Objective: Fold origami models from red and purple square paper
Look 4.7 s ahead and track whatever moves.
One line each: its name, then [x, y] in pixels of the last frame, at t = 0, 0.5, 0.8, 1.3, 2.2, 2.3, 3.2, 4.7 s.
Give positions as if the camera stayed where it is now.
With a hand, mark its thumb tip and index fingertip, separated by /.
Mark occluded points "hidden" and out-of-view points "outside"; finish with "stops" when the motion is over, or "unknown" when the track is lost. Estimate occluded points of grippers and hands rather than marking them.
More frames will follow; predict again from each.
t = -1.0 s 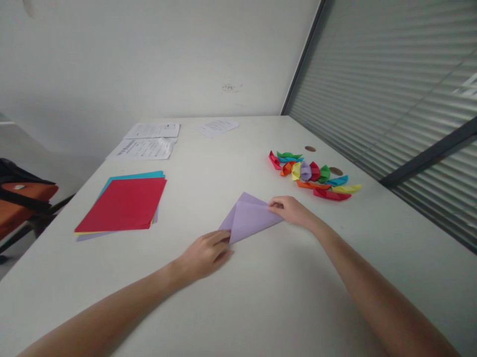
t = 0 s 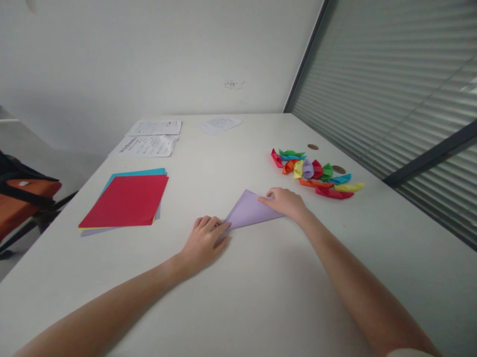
purple origami paper: [250, 211] [250, 212] [250, 211] [251, 212] [251, 211] [250, 210] [257, 188] [247, 184]
left hand: [227, 237]/[231, 225] [225, 236]/[230, 223] [222, 229]/[228, 224] [224, 232]/[231, 229] [216, 225]/[223, 215] [215, 221]/[218, 218] [222, 179]/[216, 172] [219, 171]/[216, 163]
right hand: [258, 198]/[268, 198] [254, 197]/[255, 197] [257, 195]/[256, 195] [257, 195]/[257, 195] [247, 200]/[254, 193] [246, 200]/[253, 192] [263, 179]/[257, 173] [260, 173]/[264, 182]

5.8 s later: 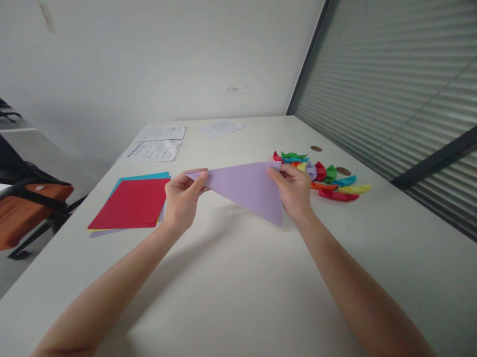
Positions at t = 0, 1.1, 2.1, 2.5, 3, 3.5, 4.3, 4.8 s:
left hand: [208, 173]/[206, 172] [206, 173]/[203, 175] [202, 170]/[198, 175] [207, 174]/[203, 183] [205, 173]/[204, 181] [205, 174]/[202, 175] [208, 175]/[202, 169] [205, 174]/[200, 176]
right hand: [267, 168]/[268, 175] [273, 165]/[280, 182] [277, 166]/[282, 184] [280, 162]/[281, 176] stops

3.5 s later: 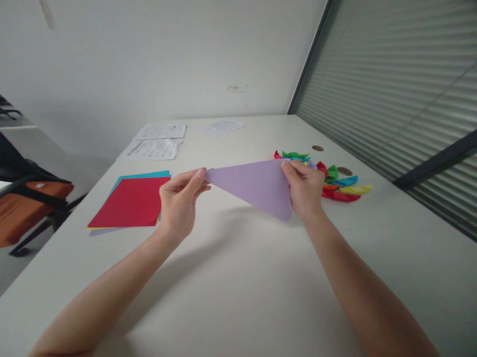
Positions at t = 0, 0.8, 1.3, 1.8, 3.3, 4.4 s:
right hand: [282, 163]/[284, 177] [284, 162]/[284, 175] [283, 162]/[285, 176] [283, 162]/[283, 175] [285, 163]/[283, 171] [286, 160]/[284, 163]

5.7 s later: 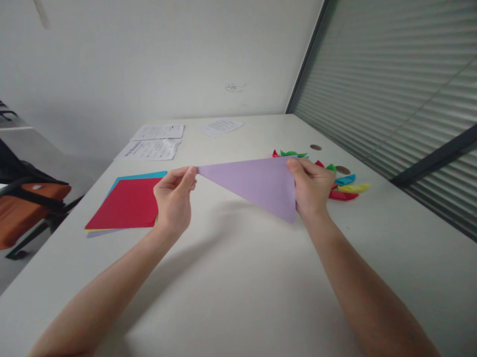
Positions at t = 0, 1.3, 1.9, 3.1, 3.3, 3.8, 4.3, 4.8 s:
purple origami paper: [261, 182] [260, 181] [262, 183] [253, 198] [245, 217] stops
left hand: [197, 169]/[193, 171] [198, 170]/[195, 169] [200, 171]/[195, 172] [216, 181]/[214, 172] [241, 202]/[241, 194] [238, 198]/[237, 202] [236, 198]/[236, 202] [239, 198]/[240, 199]
right hand: [288, 158]/[285, 167] [287, 159]/[286, 168] [286, 158]/[284, 167] [259, 181]/[257, 188] [248, 192]/[245, 197] [244, 196]/[241, 200] [245, 194]/[243, 197] [244, 196]/[239, 203]

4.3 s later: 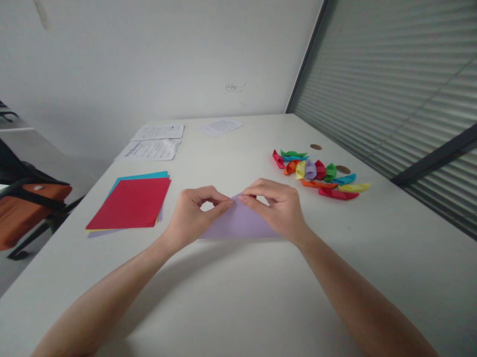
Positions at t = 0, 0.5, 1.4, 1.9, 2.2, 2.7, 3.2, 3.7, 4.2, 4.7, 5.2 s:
purple origami paper: [238, 221] [239, 220] [212, 190] [215, 189] [218, 188] [220, 185] [220, 184] [220, 183] [223, 184] [223, 182] [214, 185]
left hand: [232, 202]/[232, 206] [234, 203]/[236, 203] [192, 172]/[188, 173] [191, 168]/[187, 173] [192, 168]/[187, 174] [191, 168]/[187, 174] [191, 168]/[187, 173] [190, 169]/[187, 171] [194, 171]/[189, 172] [191, 170]/[186, 172] [181, 170]/[179, 172]
right hand: [241, 198]/[238, 202] [239, 200]/[234, 207] [256, 201]/[253, 183] [258, 183]/[267, 180] [263, 180]/[269, 166] [274, 167]/[273, 171] [280, 163]/[280, 165] [283, 162]/[281, 161] [286, 160]/[285, 160] [287, 159]/[286, 163] [283, 164]/[289, 150]

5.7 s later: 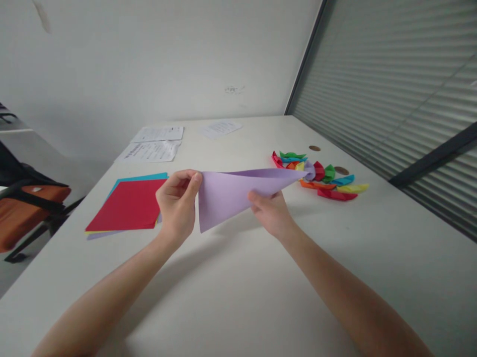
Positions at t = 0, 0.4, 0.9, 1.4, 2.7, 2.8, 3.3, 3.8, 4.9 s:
purple origami paper: [231, 193] [232, 192] [233, 192] [233, 192] [228, 187] [228, 187] [229, 187] [228, 187] [222, 186]
left hand: [201, 175]/[198, 176] [203, 176]/[199, 177] [204, 176]/[199, 176] [204, 176]/[199, 175] [198, 174]/[192, 175] [198, 174]/[192, 175] [199, 175]/[194, 176] [198, 175]/[192, 176] [190, 172]/[186, 173]
right hand: [246, 194]/[250, 175] [256, 178]/[262, 176] [256, 178]/[262, 176] [257, 178]/[262, 176] [274, 169]/[279, 176] [275, 169]/[279, 175] [276, 168]/[281, 175] [275, 168]/[281, 177] [284, 164]/[284, 166]

